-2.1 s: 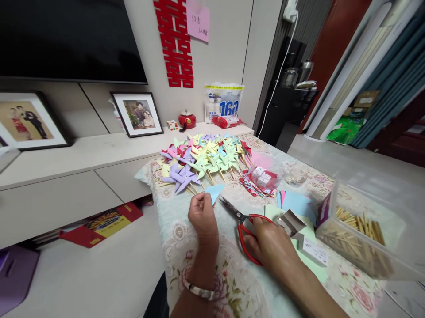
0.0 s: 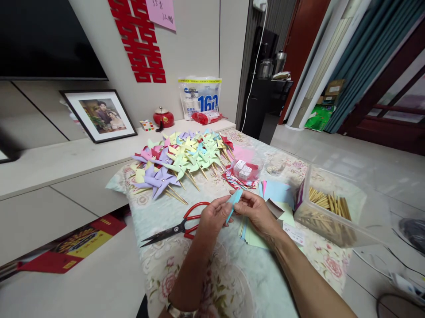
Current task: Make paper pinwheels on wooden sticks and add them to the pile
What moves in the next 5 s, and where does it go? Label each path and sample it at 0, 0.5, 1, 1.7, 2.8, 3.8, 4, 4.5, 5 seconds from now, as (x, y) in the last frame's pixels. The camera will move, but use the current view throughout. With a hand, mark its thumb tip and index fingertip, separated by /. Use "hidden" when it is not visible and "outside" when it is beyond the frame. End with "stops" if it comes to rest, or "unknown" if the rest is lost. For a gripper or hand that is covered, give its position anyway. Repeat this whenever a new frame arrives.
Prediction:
light blue pinwheel paper: (233, 201) (234, 199) (234, 203) (234, 202) (229, 211) (225, 203) stops
left hand: (232, 203)/(232, 198) (236, 208)/(233, 198) (229, 202)/(233, 198) (233, 211)/(230, 192) (219, 196)/(231, 198) (228, 203)/(227, 195) (228, 203)/(226, 195) (226, 201)/(229, 198) (230, 203)/(229, 196)
right hand: (233, 205)/(230, 194) (236, 204)/(232, 197) (235, 205)/(234, 196) (237, 201)/(237, 185) (240, 203)/(232, 190) (240, 197)/(238, 193) (243, 194)/(240, 189) (235, 202)/(237, 186) (235, 201)/(237, 184)

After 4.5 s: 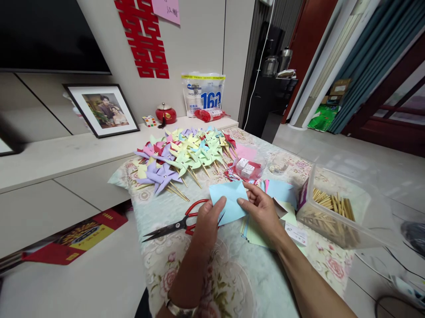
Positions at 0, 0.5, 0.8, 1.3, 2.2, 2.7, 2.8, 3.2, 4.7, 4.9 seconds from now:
light blue pinwheel paper: (229, 201) (228, 202) (223, 198) (218, 194) (227, 194) (226, 194) (226, 194) (220, 193) stops
left hand: (228, 199)/(232, 196) (233, 201)/(231, 194) (226, 198)/(223, 191) (221, 194)/(215, 186) (229, 198)/(226, 194) (222, 193)/(231, 193) (220, 192)/(230, 190) (226, 198)/(223, 195) (222, 197)/(218, 196) (222, 198)/(218, 198)
right hand: (238, 200)/(240, 184) (238, 199)/(240, 182) (247, 189)/(241, 182) (237, 202)/(233, 199) (240, 198)/(241, 199) (242, 201)/(236, 202) (239, 203)/(233, 205) (234, 208)/(228, 210) (230, 209)/(227, 208) (229, 210)/(225, 210)

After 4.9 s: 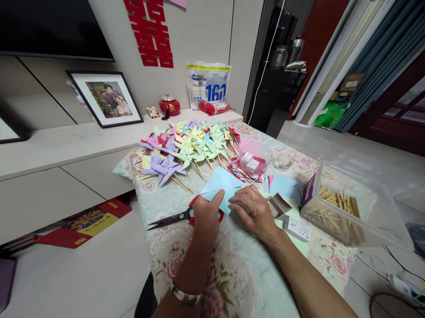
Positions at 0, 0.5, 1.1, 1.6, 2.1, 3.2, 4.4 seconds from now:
light blue pinwheel paper: (222, 187) (222, 187) (225, 188) (229, 189) (231, 191) (226, 190) (231, 191)
left hand: (227, 190)/(223, 191) (227, 191)/(223, 189) (230, 192)/(226, 190) (231, 193)/(230, 192) (233, 195)/(232, 192) (227, 192)/(224, 191) (232, 196)/(230, 190)
right hand: (233, 203)/(230, 203) (233, 205)/(224, 207) (232, 204)/(228, 207) (235, 199)/(236, 205) (236, 198)/(239, 205) (237, 205)/(229, 202) (236, 199)/(238, 205)

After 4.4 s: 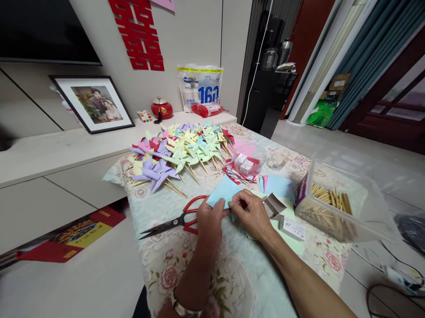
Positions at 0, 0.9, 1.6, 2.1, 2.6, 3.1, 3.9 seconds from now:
light blue pinwheel paper: (225, 193) (226, 194) (227, 197) (230, 202) (231, 204) (231, 199) (228, 200)
right hand: (231, 202)/(233, 207) (233, 201)/(235, 207) (241, 191)/(242, 184) (239, 194)/(239, 177) (234, 206)/(235, 182) (232, 198)/(238, 179) (233, 198)/(234, 182)

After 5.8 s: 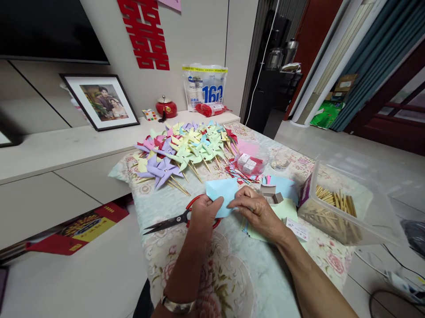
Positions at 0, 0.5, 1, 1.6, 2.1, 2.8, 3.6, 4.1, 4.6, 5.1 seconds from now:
light blue pinwheel paper: (222, 195) (224, 197) (225, 198) (226, 199) (227, 198) (231, 200) (238, 214) (242, 210) (245, 195) (238, 197)
left hand: (227, 198)/(225, 195) (231, 200)/(229, 197) (233, 202)/(229, 198) (234, 202)/(230, 198) (235, 202)/(231, 199) (232, 204)/(232, 203) (240, 221)/(243, 218) (242, 213)/(241, 212) (249, 199)/(242, 192) (239, 199)/(235, 196)
right hand: (235, 206)/(226, 209) (230, 206)/(233, 210) (234, 205)/(237, 210) (234, 205)/(237, 209) (235, 205)/(237, 209) (244, 191)/(245, 194) (239, 219)/(230, 189) (243, 213)/(234, 183) (245, 197)/(246, 171) (241, 198)/(240, 177)

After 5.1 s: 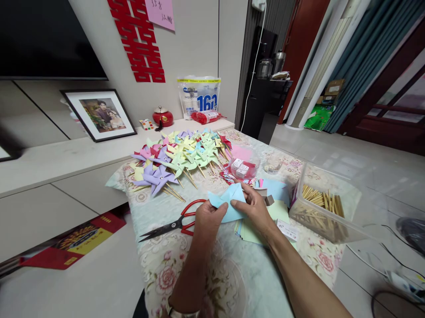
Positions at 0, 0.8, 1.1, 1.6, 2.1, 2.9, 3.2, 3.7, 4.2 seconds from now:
light blue pinwheel paper: (230, 201) (218, 199) (217, 199) (218, 201) (219, 202) (221, 204) stops
left hand: (231, 203)/(227, 200) (219, 199)/(216, 200) (218, 201)/(216, 199) (220, 204)/(217, 204) (222, 204)/(220, 204) (224, 206)/(223, 204) (225, 207)/(223, 207) stops
right hand: (231, 202)/(232, 182) (231, 203)/(228, 191) (229, 207)/(222, 210) (227, 210)/(222, 214) (226, 211)/(229, 213) (228, 211)/(230, 215) stops

